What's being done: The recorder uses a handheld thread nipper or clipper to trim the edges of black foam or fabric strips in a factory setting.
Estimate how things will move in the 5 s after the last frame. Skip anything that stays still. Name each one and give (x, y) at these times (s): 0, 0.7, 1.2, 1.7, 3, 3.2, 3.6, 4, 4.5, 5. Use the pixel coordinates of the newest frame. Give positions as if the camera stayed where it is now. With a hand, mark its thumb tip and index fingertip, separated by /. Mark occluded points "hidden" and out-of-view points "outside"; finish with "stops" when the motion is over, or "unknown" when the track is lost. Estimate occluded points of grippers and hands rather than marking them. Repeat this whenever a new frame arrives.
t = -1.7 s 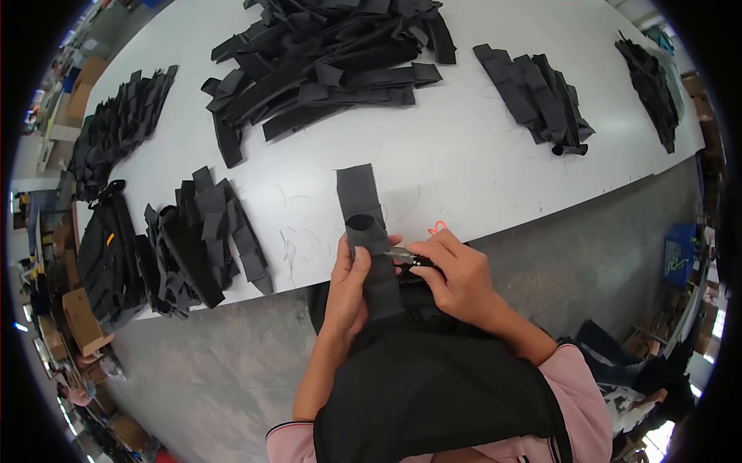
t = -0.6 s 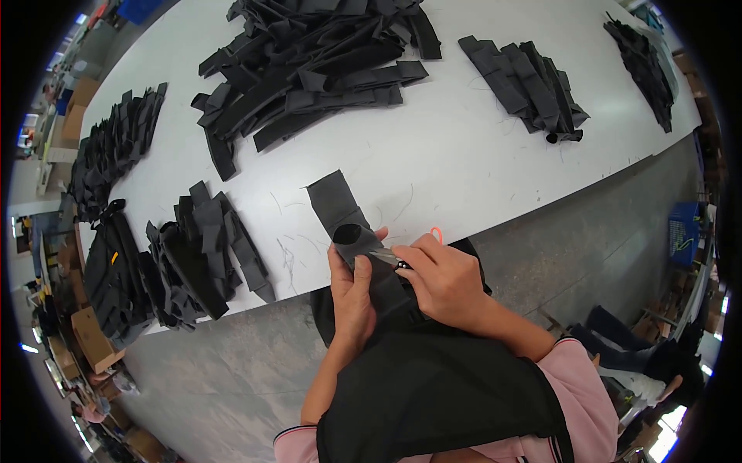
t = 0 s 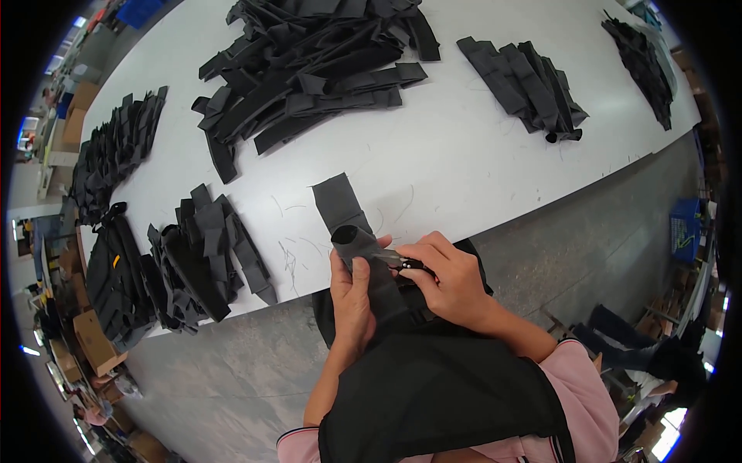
dark gray fabric strip with loop: (362, 248) (380, 258) (387, 260) (340, 240) (337, 232) (340, 233) (343, 232) (333, 232) (329, 244) (324, 245)
black thread nipper with orange loop: (405, 263) (393, 271) (406, 264) (412, 273) (392, 296) (391, 297) (389, 300) (400, 290) (404, 281) (408, 278)
left hand: (358, 254)/(361, 236) (380, 274)/(384, 267) (389, 278)/(391, 272) (335, 238)/(349, 231) (322, 229)/(342, 220) (325, 230)/(345, 220) (328, 230)/(347, 219) (318, 230)/(340, 223) (307, 238)/(331, 224) (301, 241)/(326, 226)
right hand: (407, 267)/(403, 249) (406, 275)/(396, 259) (411, 270)/(401, 257) (418, 278)/(408, 263) (403, 300)/(396, 288) (400, 303)/(395, 291) (399, 306)/(391, 292) (406, 297)/(400, 282) (400, 294)/(393, 274) (405, 288)/(398, 272)

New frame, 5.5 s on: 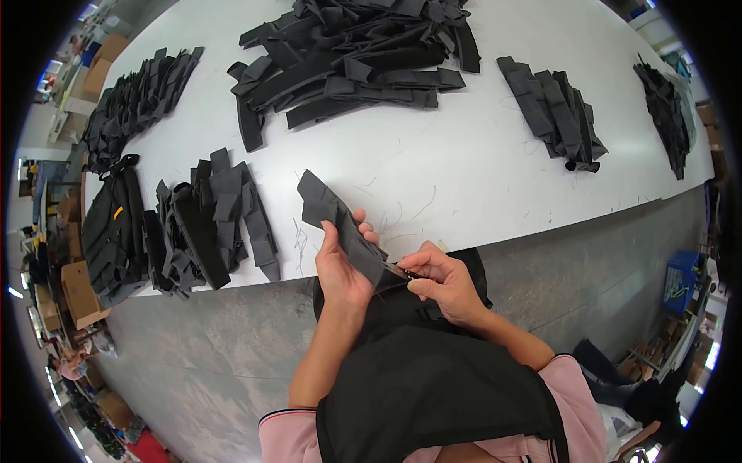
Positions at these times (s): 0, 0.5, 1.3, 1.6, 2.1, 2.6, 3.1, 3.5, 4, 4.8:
dark gray fabric strip with loop: (343, 229) (365, 212) (357, 226) (363, 227) (370, 229) (368, 230) (387, 239) (398, 254) (377, 273) (381, 279)
black thread nipper with orange loop: (408, 275) (407, 259) (420, 271) (420, 274) (418, 277) (399, 281) (430, 270) (444, 195) (431, 246) (429, 260)
left hand: (320, 222)/(346, 210) (354, 212)/(369, 204) (345, 211)/(360, 209) (355, 214)/(367, 212) (362, 218)/(374, 216) (361, 220)/(375, 217) (381, 240)/(381, 217) (404, 271)/(393, 248) (391, 260)/(381, 244) (394, 264)/(383, 244)
right hand: (410, 284)/(401, 265) (404, 271)/(401, 256) (423, 275)/(422, 257) (421, 281)/(420, 263) (426, 284)/(422, 269) (406, 289)/(400, 273) (422, 264)/(410, 239) (420, 199)/(419, 207) (421, 248)/(426, 229) (431, 264)/(433, 250)

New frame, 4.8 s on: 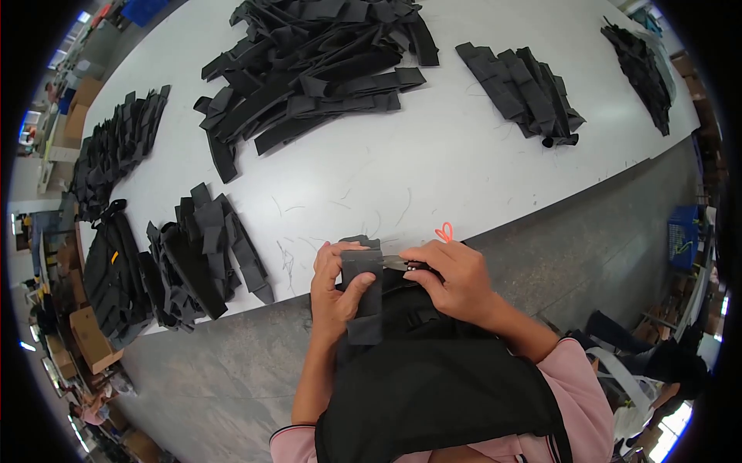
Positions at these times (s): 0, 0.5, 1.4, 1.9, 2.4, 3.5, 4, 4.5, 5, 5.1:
dark gray fabric strip with loop: (365, 289) (370, 289) (372, 251) (366, 251) (372, 260) (371, 256) (355, 248) (358, 248) (377, 272) (384, 262)
black thread nipper with orange loop: (408, 265) (393, 264) (412, 242) (416, 236) (400, 236) (408, 252) (389, 258) (394, 258) (400, 258) (400, 225)
left hand: (375, 274)/(363, 255) (386, 281)/(373, 257) (343, 247)/(345, 232) (356, 246)/(361, 243) (353, 249)/(364, 242) (368, 257)/(367, 267) (371, 261)/(362, 269) (372, 259)/(361, 271) (362, 254)/(361, 272) (371, 256)/(378, 260)
right hand: (412, 268)/(411, 255) (397, 271)/(398, 257) (389, 264)/(393, 258) (404, 247)/(405, 231) (395, 247)/(393, 232) (406, 258)/(406, 243) (388, 262)/(390, 245) (392, 262)/(392, 247) (382, 262)/(386, 246) (375, 240)/(382, 236)

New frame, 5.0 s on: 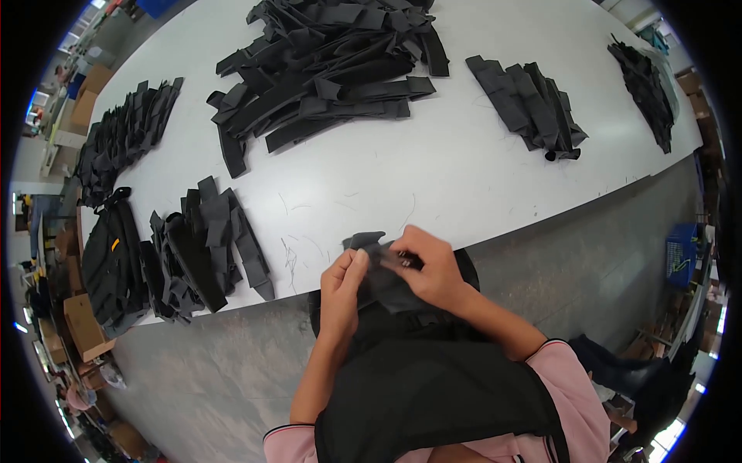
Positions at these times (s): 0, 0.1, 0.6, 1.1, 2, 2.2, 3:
dark gray fabric strip with loop: (380, 272) (387, 263) (362, 269) (368, 272) (375, 277) stops
black thread nipper with orange loop: (403, 259) (405, 227) (423, 272) (405, 276) (403, 285) (402, 285) (410, 285)
left hand: (366, 254)/(365, 271) (375, 256)/(381, 261) (348, 244)/(359, 243) (352, 247)/(361, 247) (367, 252)/(377, 255) (365, 252)/(375, 255) (364, 248)/(372, 260)
right hand: (386, 263)/(390, 247) (379, 241)/(386, 238) (413, 279)/(415, 261) (406, 281)/(406, 266) (403, 291)/(406, 278) (403, 292)/(407, 280) (404, 292)/(412, 276)

